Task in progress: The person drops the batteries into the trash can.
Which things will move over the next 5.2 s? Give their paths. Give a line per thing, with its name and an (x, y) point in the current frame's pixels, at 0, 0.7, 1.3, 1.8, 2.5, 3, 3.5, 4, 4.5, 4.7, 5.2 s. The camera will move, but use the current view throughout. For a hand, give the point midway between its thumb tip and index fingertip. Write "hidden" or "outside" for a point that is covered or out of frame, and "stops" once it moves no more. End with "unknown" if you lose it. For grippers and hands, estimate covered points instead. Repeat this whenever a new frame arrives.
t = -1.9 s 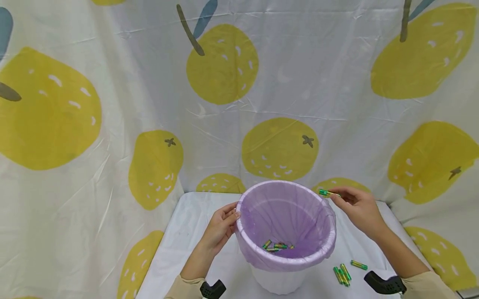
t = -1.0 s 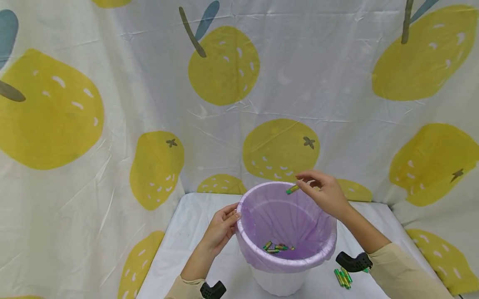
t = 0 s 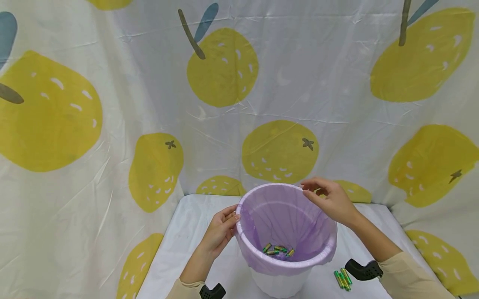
right hand: (308, 191) (325, 196) (338, 202) (350, 210) (358, 227) (359, 244) (355, 264) (358, 278) (360, 280) (358, 281) (362, 278)

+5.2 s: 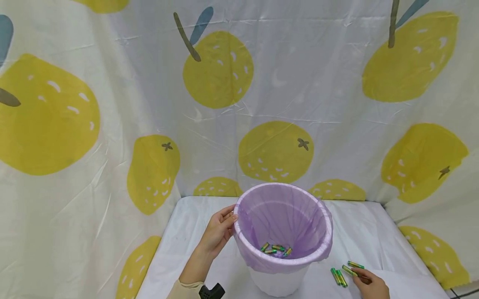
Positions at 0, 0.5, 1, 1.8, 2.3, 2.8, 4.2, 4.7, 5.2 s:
green and gold battery: (350, 271) (348, 265) (349, 255) (348, 234) (348, 227) (347, 216) (302, 197) (287, 196) hidden
right hand: (358, 274) (357, 269) (359, 258) (358, 238) (359, 229) (358, 220) (313, 200) (296, 199) (294, 195)

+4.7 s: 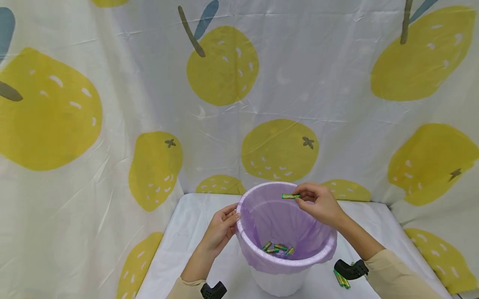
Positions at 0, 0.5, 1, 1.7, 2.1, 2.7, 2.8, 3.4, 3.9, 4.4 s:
right hand: (301, 199) (298, 195) (306, 198) (327, 203) (338, 207) (349, 218) (350, 220) (352, 236) (353, 251) (354, 269)

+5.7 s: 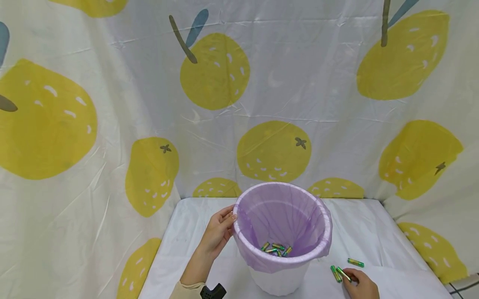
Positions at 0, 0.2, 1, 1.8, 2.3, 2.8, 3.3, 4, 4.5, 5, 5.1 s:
green and gold battery: (344, 274) (346, 274) (351, 259) (349, 235) (344, 216) (335, 201) (310, 199) (289, 197) hidden hidden hidden
right hand: (349, 278) (352, 276) (355, 260) (354, 237) (350, 217) (342, 204) (317, 201) (294, 199) (295, 195) (301, 196) (304, 197)

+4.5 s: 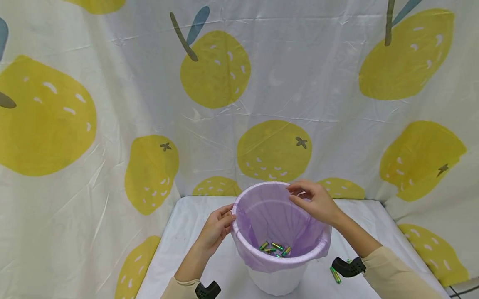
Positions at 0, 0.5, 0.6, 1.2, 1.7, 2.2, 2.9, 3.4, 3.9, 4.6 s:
right hand: (294, 195) (300, 197) (303, 197) (320, 202) (332, 205) (339, 215) (344, 232) (343, 251) (344, 264) (344, 274)

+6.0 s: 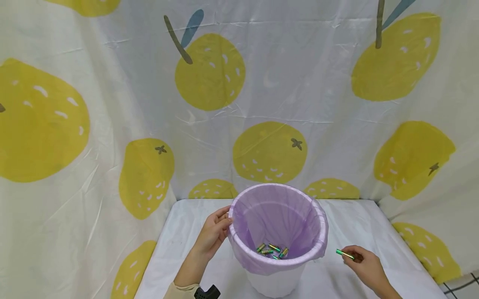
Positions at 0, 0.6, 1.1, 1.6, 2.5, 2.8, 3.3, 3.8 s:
green and gold battery: (344, 254) (344, 237) (343, 226) (342, 220) (341, 213) (340, 208) (333, 203) (325, 200)
right hand: (348, 256) (348, 238) (348, 227) (347, 222) (347, 215) (346, 211) (339, 206) (331, 202)

